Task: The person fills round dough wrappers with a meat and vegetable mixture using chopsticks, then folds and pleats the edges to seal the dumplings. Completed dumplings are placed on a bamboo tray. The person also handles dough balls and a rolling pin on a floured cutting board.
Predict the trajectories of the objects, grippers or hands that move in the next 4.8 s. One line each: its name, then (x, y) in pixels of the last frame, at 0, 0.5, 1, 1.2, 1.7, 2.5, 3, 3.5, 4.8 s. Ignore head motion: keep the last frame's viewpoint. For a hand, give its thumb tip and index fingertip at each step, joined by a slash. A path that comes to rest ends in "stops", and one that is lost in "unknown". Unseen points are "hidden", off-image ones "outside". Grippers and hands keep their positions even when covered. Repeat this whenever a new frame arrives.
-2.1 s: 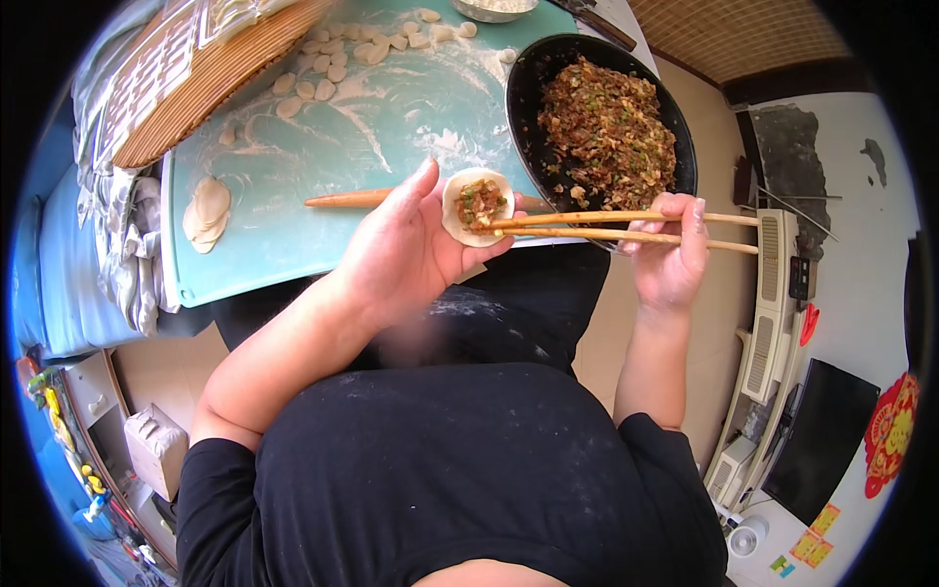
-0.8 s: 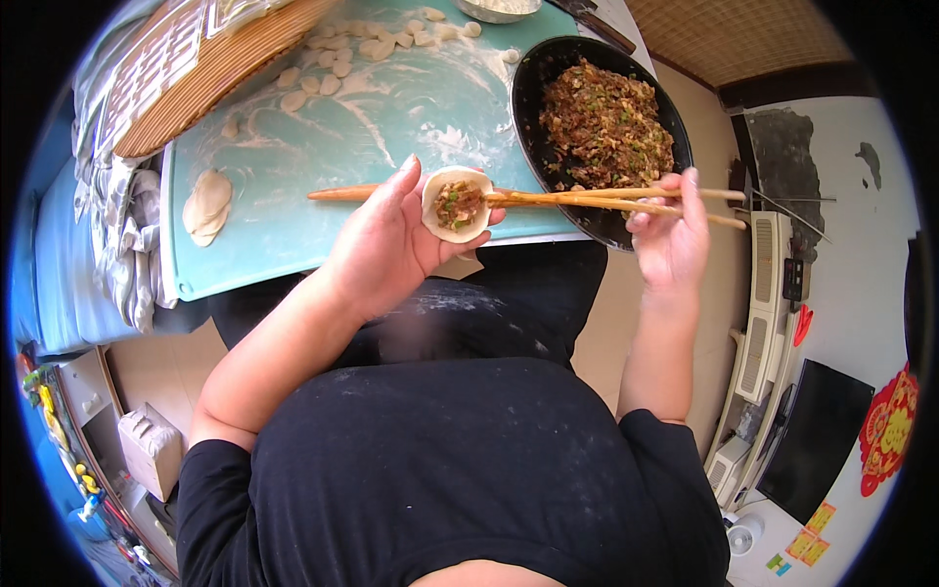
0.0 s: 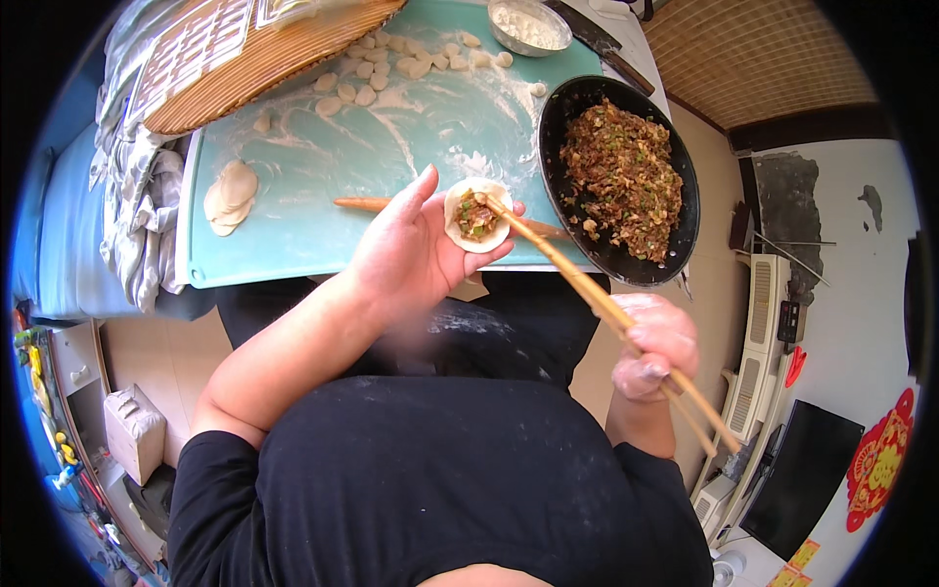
pair of wooden chopsticks: (605, 311) (595, 327) (612, 333) (638, 287) (619, 244) (645, 267) stops
round dumpling wrapper: (478, 214) (474, 217) (471, 224) (482, 233) (485, 244) (469, 231) (492, 261) (477, 263) (478, 286)
left hand: (432, 162)/(509, 188) (430, 168)/(501, 192) (429, 170)/(501, 198) (438, 175)/(512, 210) (447, 183)/(515, 219) (454, 199)/(491, 208) (478, 223)/(515, 236) (482, 248)/(503, 240) (493, 309)/(509, 237)
right hand: (654, 379)/(636, 327) (607, 423)/(614, 363) (676, 425)/(653, 363) (744, 301)/(699, 290) (714, 234)/(681, 233) (650, 279)/(642, 296) (512, 302)/(506, 290) (498, 296)/(494, 287) (504, 294)/(507, 283)

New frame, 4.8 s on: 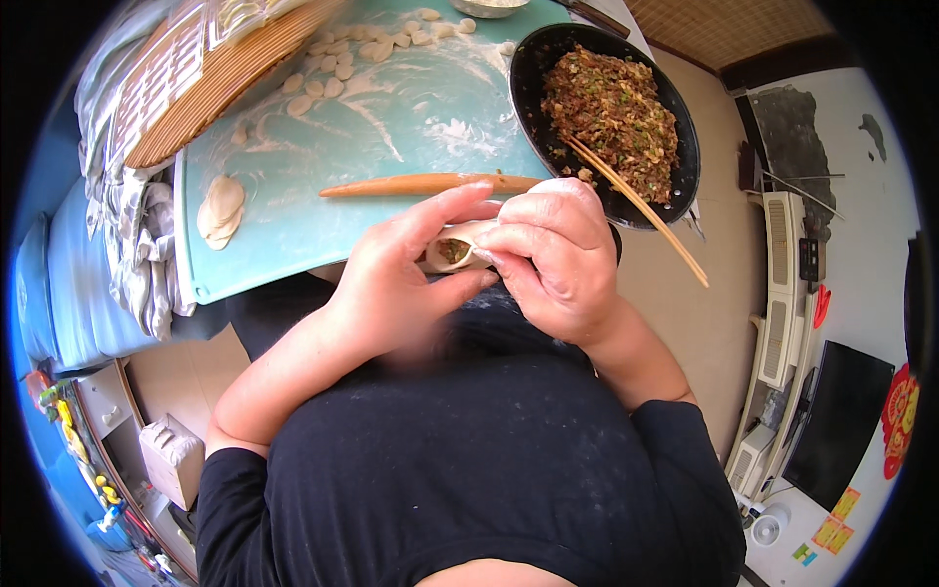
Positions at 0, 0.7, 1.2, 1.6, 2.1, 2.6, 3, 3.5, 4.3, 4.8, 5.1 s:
round dumpling wrapper: (461, 247) (463, 222) (457, 224) (450, 217) (456, 219) (454, 227) (462, 232) (464, 223) (461, 223) (476, 203) (474, 206)
left hand: (484, 269)/(486, 191) (463, 257)/(463, 194) (463, 257)/(461, 191) (453, 243)/(451, 181) (467, 246)/(460, 187) (470, 252)/(465, 196) (476, 259)/(475, 201) (474, 251)/(472, 195) (458, 226)/(459, 201) (434, 194)/(441, 190) (451, 221)/(444, 207)
right hand: (490, 250)/(486, 236) (497, 241)/(491, 197) (501, 225)/(499, 219) (488, 233)/(492, 210) (484, 233)/(487, 184) (486, 229)/(480, 202) (479, 239)/(471, 199) (487, 225)/(488, 201) (477, 241)/(468, 211) (488, 224)/(493, 186) (482, 229)/(491, 191)

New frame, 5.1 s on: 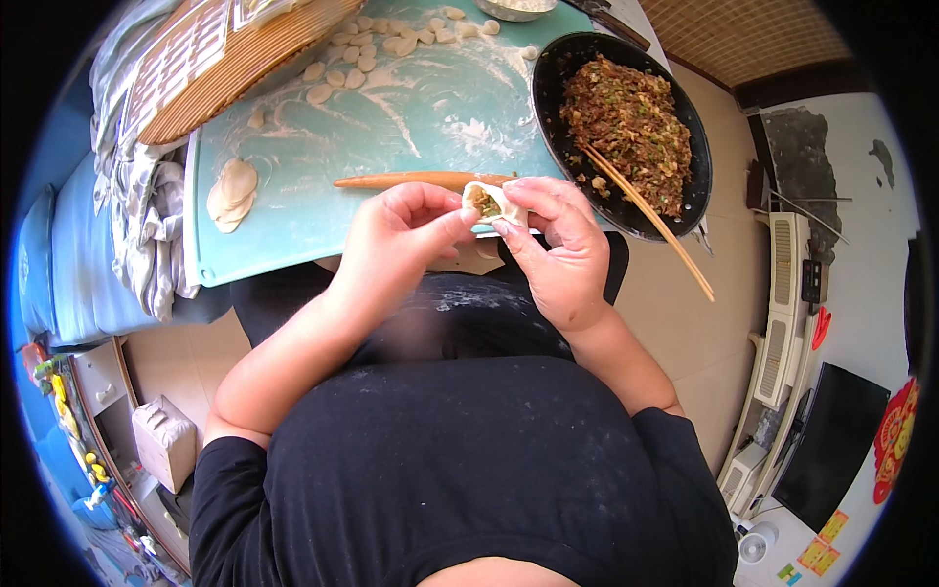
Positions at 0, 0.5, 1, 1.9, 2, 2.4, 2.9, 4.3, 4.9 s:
round dumpling wrapper: (493, 205) (492, 203) (491, 214) (501, 215) (499, 211) (498, 213) (494, 210) (501, 245) (496, 236)
left hand: (470, 219)/(463, 204) (463, 221)/(466, 207) (461, 214)/(470, 199) (471, 223)/(474, 214) (470, 222)/(476, 209) (472, 226)/(484, 200) (478, 221)/(485, 201) (485, 254)/(494, 228) (469, 243)/(470, 218)
right hand: (499, 229)/(511, 192) (491, 233)/(505, 195) (498, 238)/(504, 199) (495, 232)/(505, 199) (497, 231)/(508, 201) (498, 234)/(506, 211) (501, 230)/(507, 213) (526, 192)/(464, 204) (537, 185)/(471, 198)

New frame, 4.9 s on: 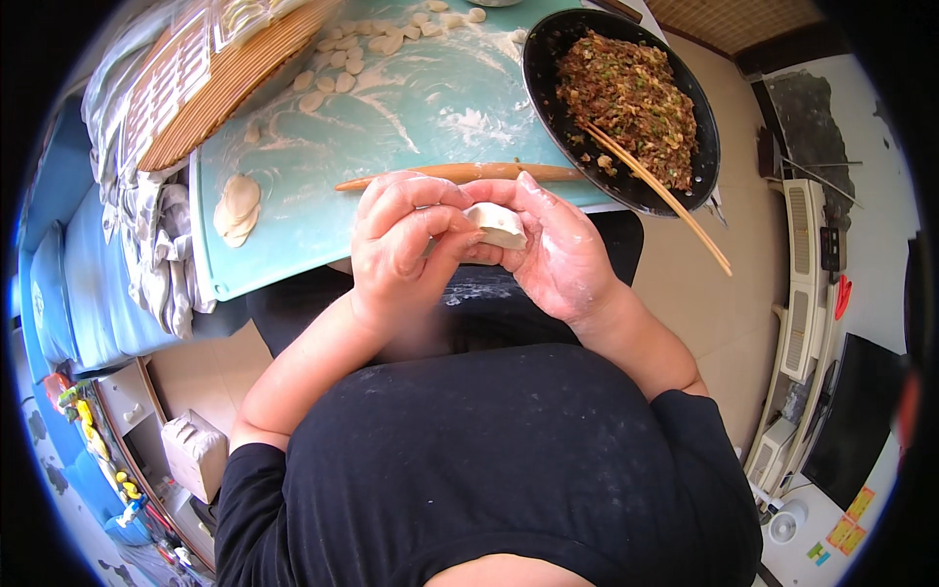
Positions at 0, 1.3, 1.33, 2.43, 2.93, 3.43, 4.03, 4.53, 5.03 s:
round dumpling wrapper: (496, 226) (455, 221) (454, 221) (419, 220) (413, 233) (368, 174) outside outside outside
left hand: (470, 236)/(466, 211) (475, 247)/(464, 191) (476, 248)/(464, 192) (432, 229)/(439, 181) (429, 220)/(449, 199) (386, 180)/(395, 150) (299, 199)/(305, 180) (229, 217)/(234, 209) (244, 198)/(237, 195)
right hand: (533, 170)/(466, 190) (492, 229)/(514, 232) (490, 232)/(513, 233) (461, 208)/(480, 214) (445, 200)/(468, 209) (406, 174)/(396, 152) outside outside (442, 103)/(428, 90)

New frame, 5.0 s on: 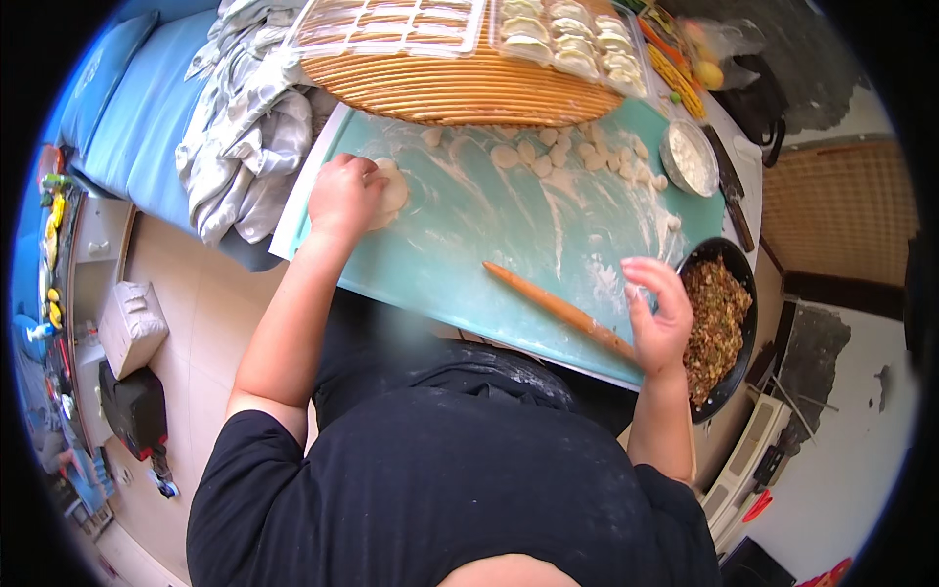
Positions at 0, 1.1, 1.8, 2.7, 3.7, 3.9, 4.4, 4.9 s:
pair of wooden chopsticks: hidden (704, 353) (703, 316) (687, 355) (709, 389) (703, 387) (701, 381) (695, 364)
round dumpling wrapper: (387, 189) (537, 208) (602, 325) (590, 341) (588, 348) (587, 347) (591, 352) (622, 345)
left hand: (378, 181)/(371, 172) (508, 198)/(535, 198) (613, 312)/(621, 296) (601, 328)/(610, 323) (601, 334)/(607, 330) (600, 333)/(606, 330) (604, 336)/(609, 336) (635, 326)/(642, 332)
right hand: (628, 288)/(630, 274) (724, 362)/(719, 360) (724, 314)/(719, 311) (705, 346)/(698, 344) (734, 395)/(722, 387) (725, 387)/(713, 383) (724, 381)/(710, 378) (735, 385)/(724, 384)

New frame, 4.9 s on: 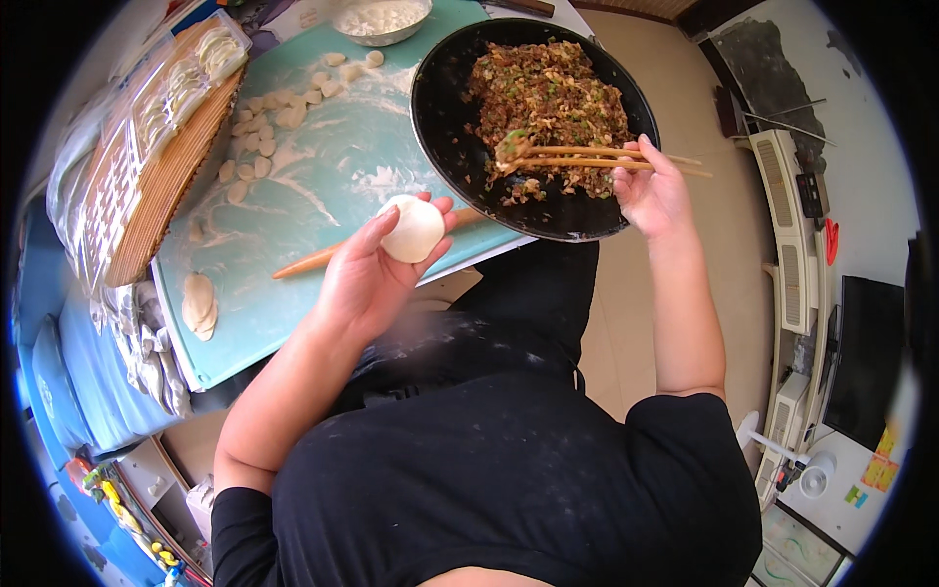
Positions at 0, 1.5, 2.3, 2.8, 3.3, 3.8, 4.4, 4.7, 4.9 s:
pair of wooden chopsticks: (610, 157) (587, 196) (563, 212) (569, 195) (572, 197) (557, 198) (554, 192) (570, 187) (643, 172)
round dumpling wrapper: (411, 229) (420, 236) (424, 253) (422, 260) (423, 268) (424, 264) (413, 263) (407, 258) (394, 262)
left hand: (391, 204)/(425, 196) (375, 205)/(440, 198) (376, 214)/(446, 218) (371, 216)/(444, 224) (374, 219)/(453, 234) (373, 223)/(447, 231) (360, 222)/(434, 225) (356, 222)/(424, 221) (355, 232)/(412, 230)
right hand: (643, 137)/(627, 147) (667, 169)/(627, 177) (638, 166)/(595, 182) (642, 141)/(605, 165) (638, 131)/(600, 161) (617, 140)/(581, 167) (617, 144)/(583, 164) (638, 146)/(604, 161) (682, 150)/(652, 158)

